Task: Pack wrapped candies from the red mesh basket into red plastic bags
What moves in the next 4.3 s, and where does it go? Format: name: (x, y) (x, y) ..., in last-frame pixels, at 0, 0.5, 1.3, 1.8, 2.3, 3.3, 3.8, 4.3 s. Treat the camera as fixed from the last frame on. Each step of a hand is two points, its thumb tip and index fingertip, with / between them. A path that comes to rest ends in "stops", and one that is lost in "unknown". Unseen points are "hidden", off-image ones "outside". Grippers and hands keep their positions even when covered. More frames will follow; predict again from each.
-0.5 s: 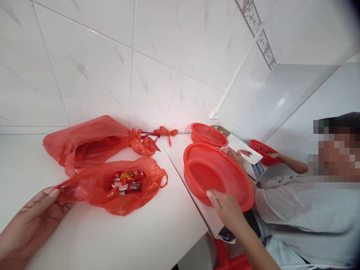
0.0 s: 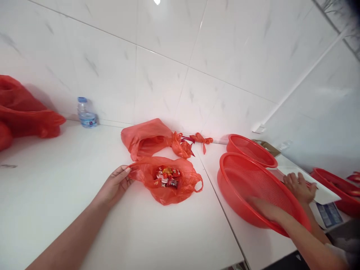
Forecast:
red plastic bag with candies: (167, 180) (168, 180) (167, 180) (167, 181) (171, 177) (185, 187) (184, 184) (185, 189)
left hand: (130, 169)/(130, 171) (131, 169)/(130, 172) (132, 168)/(131, 171) (132, 169)/(131, 169) (135, 146)/(129, 148) (178, 109)/(166, 114) (146, 171)/(145, 148) (175, 173)/(174, 166)

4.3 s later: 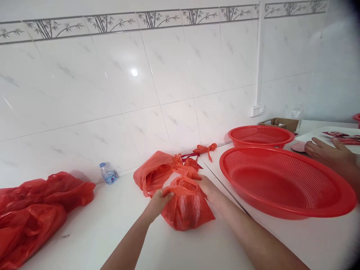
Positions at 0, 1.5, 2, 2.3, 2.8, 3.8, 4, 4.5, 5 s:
red plastic bag with candies: (187, 205) (186, 194) (186, 198) (187, 198) (187, 200) (186, 203) stops
left hand: (172, 193)/(171, 187) (174, 185)/(175, 181) (166, 184)/(168, 183) (166, 184)/(165, 189) (172, 187)/(170, 187) (164, 182)/(169, 189) (166, 183)/(166, 192) (170, 184)/(167, 186) (179, 186)/(178, 188)
right hand: (189, 181)/(187, 178) (192, 176)/(194, 178) (189, 178)/(185, 178) (189, 179)/(192, 182) (188, 184)/(188, 184) (189, 173)/(186, 186) (187, 174)/(184, 184) (181, 184)/(180, 187) (179, 185)/(174, 186)

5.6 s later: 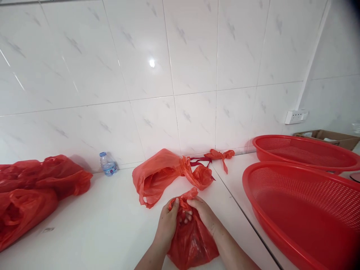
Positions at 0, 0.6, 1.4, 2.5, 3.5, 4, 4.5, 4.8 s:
red plastic bag with candies: (190, 238) (190, 241) (187, 227) (172, 241) (70, 236) stops
empty red plastic bag: hidden hidden hidden hidden hidden hidden (160, 171) (172, 169)
left hand: (181, 198)/(188, 205) (177, 200)/(175, 201) (164, 206)/(164, 213) outside/(165, 236) (127, 198)/(118, 188) (147, 175)/(136, 166) (150, 173)/(148, 169) (149, 175)/(147, 170)
right hand: (187, 197)/(187, 207) (182, 213)/(179, 201) (204, 195)/(205, 191) (187, 257)/(177, 243) (168, 193)/(170, 181) (159, 174)/(158, 167) (165, 166)/(166, 163) (179, 165)/(178, 168)

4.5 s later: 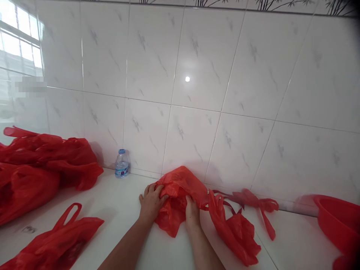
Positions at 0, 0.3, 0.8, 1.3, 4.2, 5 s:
empty red plastic bag: (179, 197) (194, 199) (205, 232) (219, 248) hidden (204, 252)
left hand: (166, 194)/(163, 186) (164, 195)/(162, 186) (159, 195)/(160, 185) (163, 194)/(156, 180) outside/(186, 249) outside
right hand: (188, 192)/(188, 187) (204, 197)/(203, 201) (217, 229)/(221, 240) (242, 247)/(237, 252) unknown

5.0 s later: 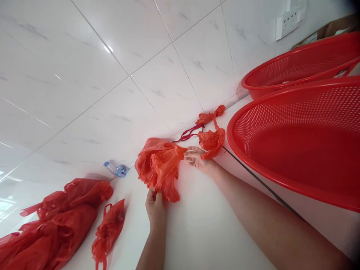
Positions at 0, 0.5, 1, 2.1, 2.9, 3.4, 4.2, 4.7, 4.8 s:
empty red plastic bag: (167, 173) (172, 181) (171, 172) (161, 189) (171, 180) (165, 181) (160, 191) (169, 198) (170, 198)
left hand: (161, 191)/(162, 187) (176, 199)/(173, 196) (154, 192)/(151, 194) (142, 193)/(141, 194) (151, 192)/(153, 186) (148, 193)/(150, 190) (125, 202)/(124, 198) (171, 202)/(165, 189) (170, 204)/(164, 187)
right hand: (186, 153)/(187, 150) (178, 167)/(179, 159) unknown

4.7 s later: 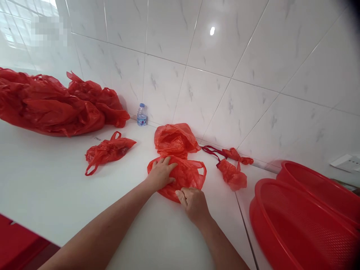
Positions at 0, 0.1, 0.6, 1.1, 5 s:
empty red plastic bag: (180, 177) (179, 177) (185, 186) (187, 185) (184, 185)
left hand: (176, 180)/(180, 168) (172, 180)/(177, 165) (177, 196)/(180, 177) (184, 182)/(186, 180) (185, 220)/(187, 227)
right hand: (178, 190)/(182, 203) (179, 189)/(182, 202) (186, 184)/(187, 177) (188, 185)/(192, 174) (194, 180)/(195, 171)

